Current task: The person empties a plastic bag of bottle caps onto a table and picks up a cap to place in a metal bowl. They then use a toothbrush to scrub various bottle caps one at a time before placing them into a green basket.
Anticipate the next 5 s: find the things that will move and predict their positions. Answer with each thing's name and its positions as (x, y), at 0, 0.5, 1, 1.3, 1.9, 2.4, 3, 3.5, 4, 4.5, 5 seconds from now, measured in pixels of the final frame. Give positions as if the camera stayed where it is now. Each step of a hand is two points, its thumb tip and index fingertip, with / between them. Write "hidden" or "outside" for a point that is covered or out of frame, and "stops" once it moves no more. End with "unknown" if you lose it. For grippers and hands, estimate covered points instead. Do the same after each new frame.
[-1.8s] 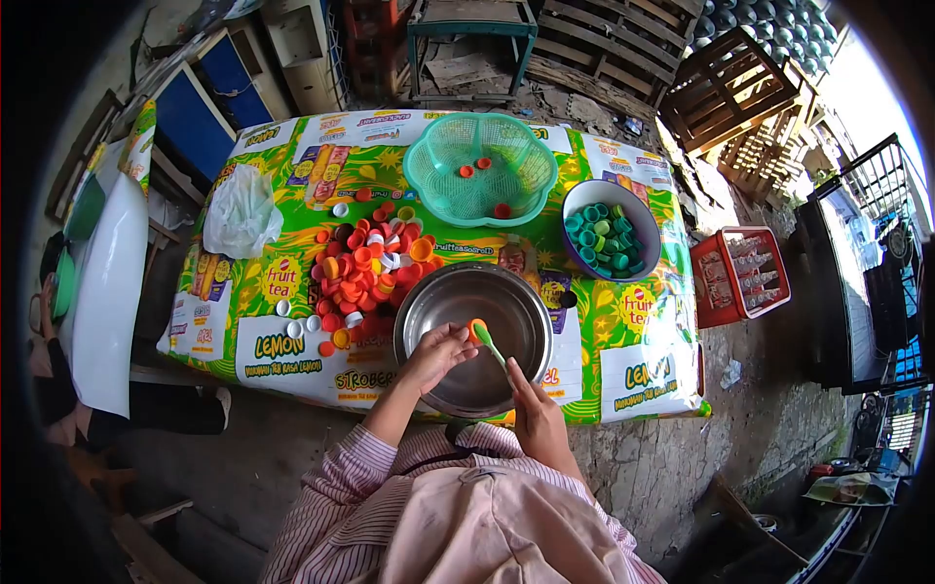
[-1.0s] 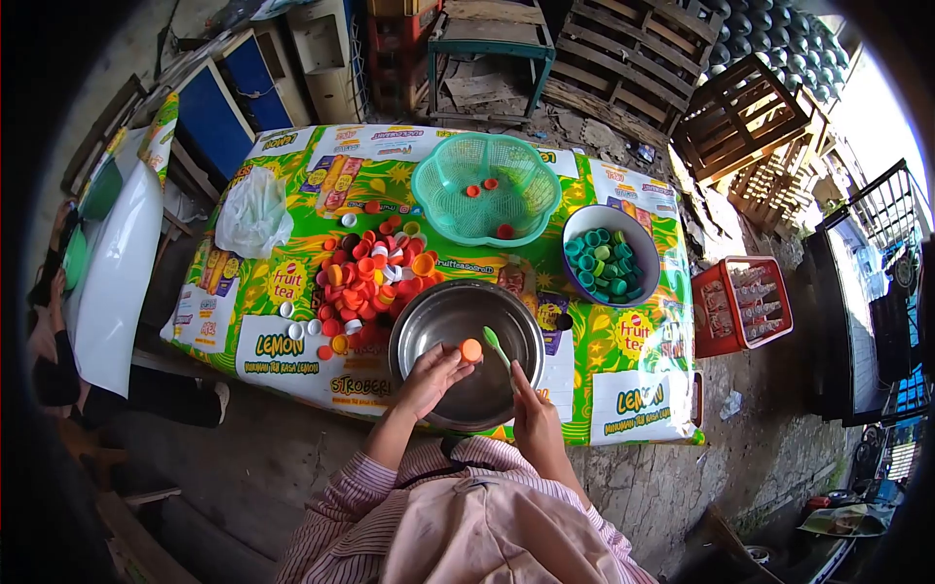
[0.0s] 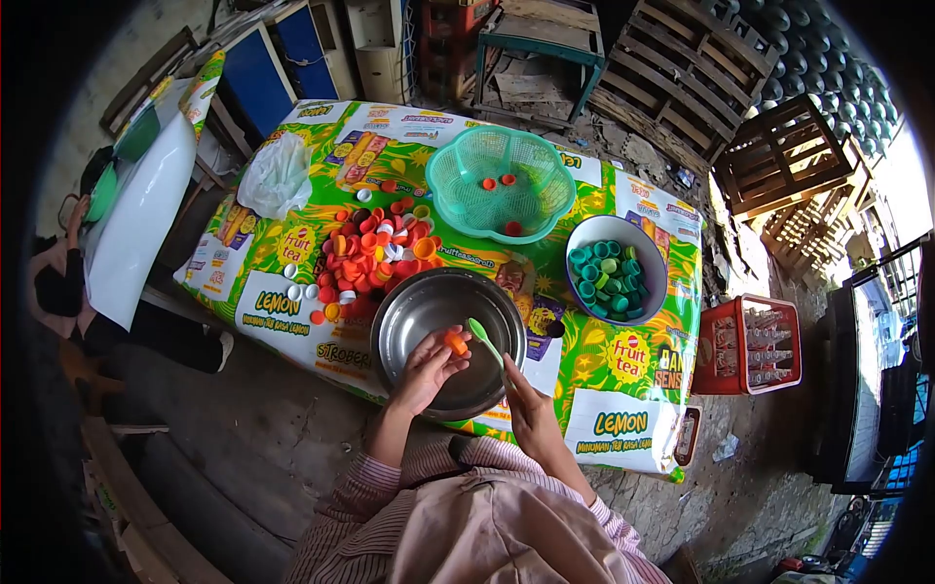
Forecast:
green and white toothbrush: (495, 352) (466, 355) (456, 348) (469, 350) (473, 357) (484, 361) (465, 367) (449, 375) (445, 361) (460, 360) (469, 362)
small orange bottle cap: (456, 343) (440, 331) (434, 330) (436, 332) (441, 341) (445, 340) (441, 334) (443, 330) (442, 330) (436, 331) (430, 338)
left hand: (446, 345)/(457, 330) (427, 333)/(440, 323) (423, 333)/(438, 323) (423, 335)/(434, 317) (426, 339)/(439, 322) (429, 339)/(439, 324) (426, 333)/(436, 323) (419, 329)/(438, 319) (422, 334)/(435, 316) (419, 334)/(433, 318) (433, 352)/(397, 288)
right hand: (508, 397)/(509, 356) (486, 399)/(485, 357) (466, 395)/(469, 355) (472, 400)/(477, 359) (477, 409)/(480, 370) (493, 409)/(500, 368) (487, 408)/(480, 373) (483, 409)/(473, 372) (469, 401)/(459, 363) (476, 403)/(478, 366) (483, 405)/(482, 367)

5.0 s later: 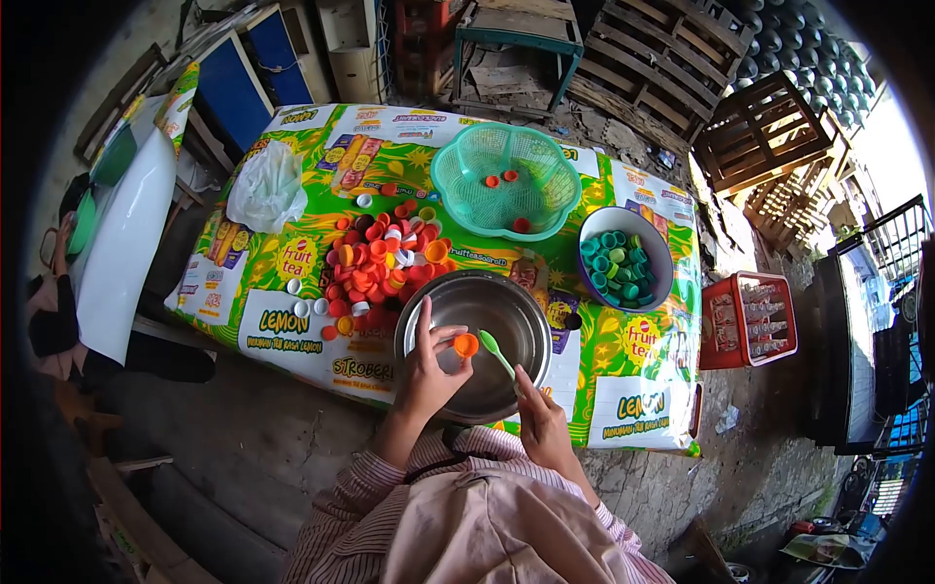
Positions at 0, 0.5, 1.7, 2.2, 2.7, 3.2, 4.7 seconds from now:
green and white toothbrush: (505, 364) (502, 369) (494, 356) (501, 369) (495, 361) (479, 361) (540, 374)
small orange bottle cap: (465, 345) (469, 345) (470, 339) (485, 187) (477, 166) stops
wide yellow-orange bottle cap: (435, 251) (435, 251) (435, 251) (435, 251) (435, 251) hidden (472, 349)
left hand: (467, 358)/(428, 297) (475, 361)/(429, 298) (465, 344)/(453, 288) (478, 186)/(461, 141) (393, 264)/(390, 238) (437, 259)/(433, 252) (475, 362)/(472, 323)
right hand: (522, 404)/(520, 368) (520, 413)/(515, 372) (506, 401)/(508, 361) (502, 416)/(512, 381) (496, 401)/(510, 368) (478, 401)/(494, 364) (553, 410)/(557, 375)

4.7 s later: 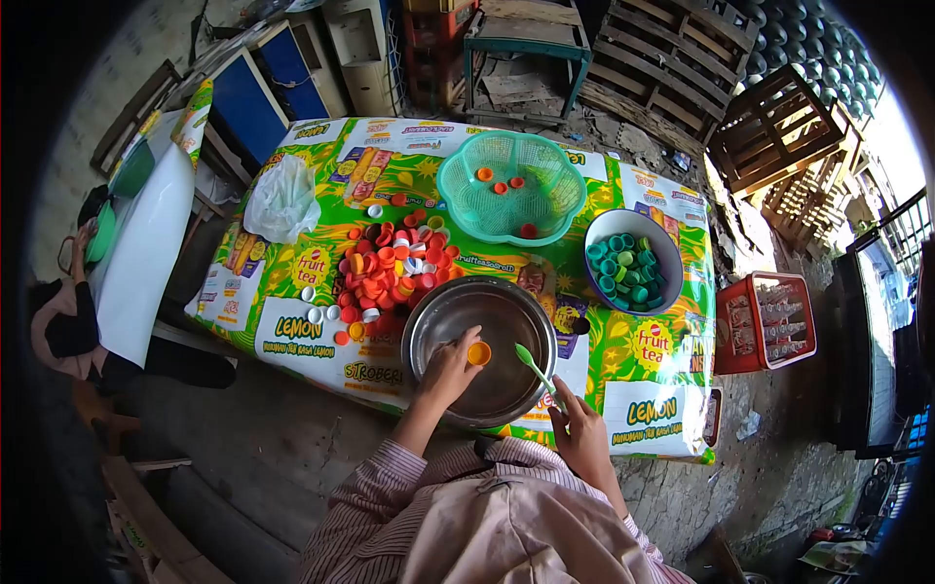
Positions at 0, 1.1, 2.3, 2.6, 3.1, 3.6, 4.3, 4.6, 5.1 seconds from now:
green and white toothbrush: (542, 378) (523, 361) (520, 359) (523, 351) (526, 354) (503, 364) stops
left hand: (481, 367)/(477, 328) (457, 337)/(477, 335) (463, 347)/(480, 345) (470, 350)/(483, 351) (468, 351)/(480, 343) (467, 347)/(478, 325) (463, 349)/(480, 333) (451, 346)/(479, 337) (463, 357)/(475, 342)
right hand: (556, 414)/(559, 379) (537, 401)/(540, 365) (528, 405)/(524, 368) (533, 395)/(531, 359) (537, 398)/(533, 361) (518, 404)/(514, 366) stops

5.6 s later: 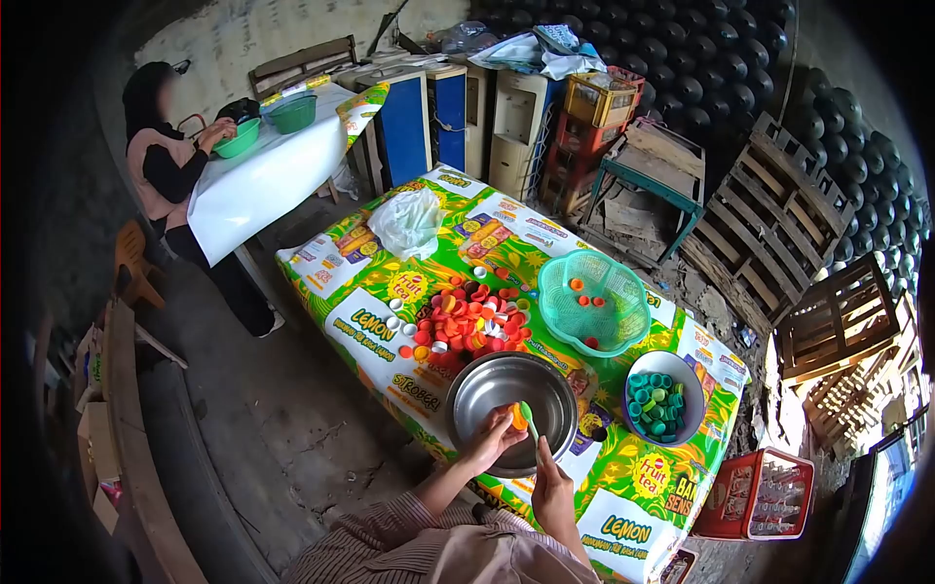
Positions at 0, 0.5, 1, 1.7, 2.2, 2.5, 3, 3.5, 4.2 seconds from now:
green and white toothbrush: (535, 435) (547, 434) (534, 439) (553, 436) (560, 443) (562, 436) (575, 423) (556, 428) (561, 413)
wide yellow-orange bottle cap: (519, 418) (527, 411) (514, 415) (512, 415) (524, 414) (527, 415) (512, 397) (508, 423) (529, 392)
left hand: (504, 413)/(516, 406) (514, 411)/(525, 409) (499, 409)/(521, 417) (500, 415)/(516, 419) (519, 420)/(523, 410) (522, 420)/(527, 408) (507, 406)/(514, 384) (507, 428)/(518, 410) (524, 384)/(534, 368)
right hand: (540, 472)/(545, 441) (558, 468)/(562, 438) (548, 469)/(547, 440) (566, 466)/(564, 439) (567, 473)/(567, 446) (570, 467)/(572, 439) (577, 464)/(584, 431) (567, 463)/(565, 436) (551, 447)/(564, 425)

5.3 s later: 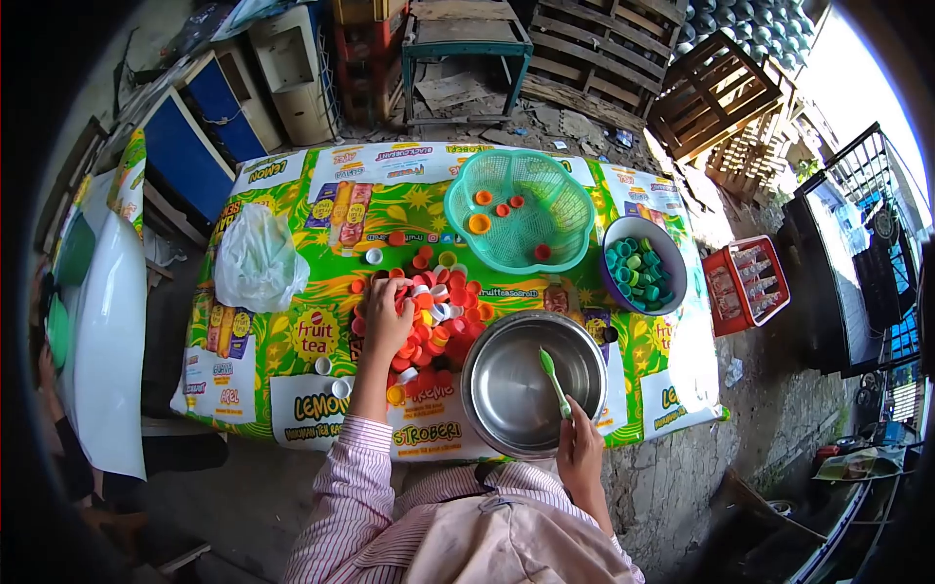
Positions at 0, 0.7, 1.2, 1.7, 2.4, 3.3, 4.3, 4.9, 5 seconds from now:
green and white toothbrush: (558, 387) (574, 374) (625, 370) (625, 375) (596, 378) (578, 389) (579, 386) (576, 391) (588, 385)
red-orange bottle cap: hidden (383, 322) (532, 386) (527, 386) (546, 372) (547, 377) (539, 379) (545, 384) (551, 388)
left hand: (411, 300)/(407, 284) (406, 311)/(391, 295) (534, 395)/(538, 377) (529, 396)/(531, 377) (537, 380)/(544, 364) (535, 382)/(543, 374) (523, 386)/(537, 372) (539, 389)/(545, 367) (546, 392)/(553, 372)
right hand: (567, 424)/(570, 398) (585, 411)/(586, 385) (637, 402)/(635, 381) (639, 404)/(636, 384) (615, 409)/(616, 379) (599, 417)/(595, 389) (594, 421)/(596, 390) (597, 423)/(594, 395) (604, 419)/(607, 388)

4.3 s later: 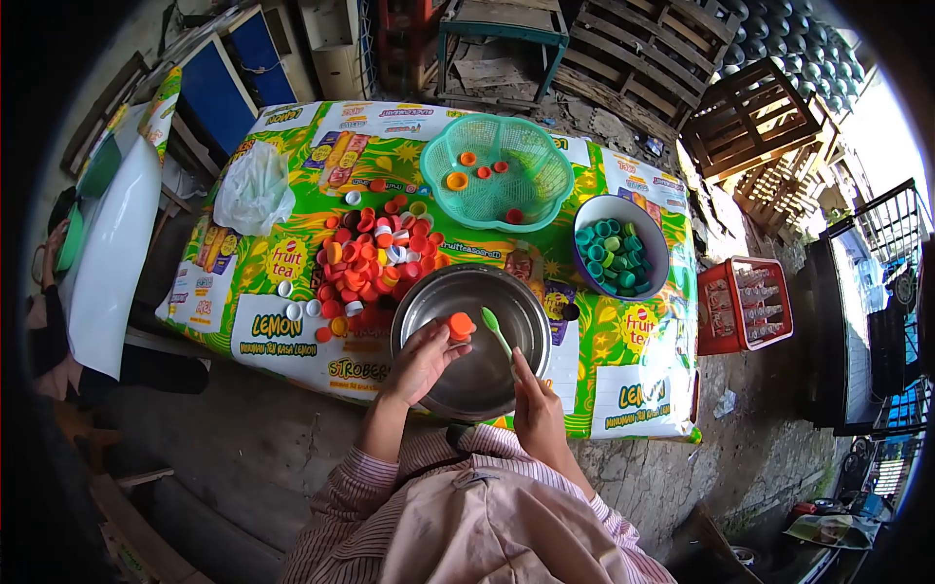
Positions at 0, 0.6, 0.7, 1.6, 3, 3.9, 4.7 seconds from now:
green and white toothbrush: (504, 343) (499, 348) (511, 343) (527, 351) (500, 360) (504, 365) (511, 374)
red-orange bottle cap: (460, 326) (469, 334) (472, 338) stops
left hand: (441, 328)/(461, 318) (459, 336)/(474, 317) (464, 339)/(479, 322) (466, 346)/(481, 332) (460, 339)/(469, 316) (453, 327)/(473, 337) (466, 320)/(475, 345)
right hand: (516, 388)/(520, 350) (520, 391)/(517, 355) (527, 387)/(529, 350) (537, 398)/(542, 361) (520, 399)/(518, 362) (532, 401)/(523, 365) (554, 405)/(532, 373)

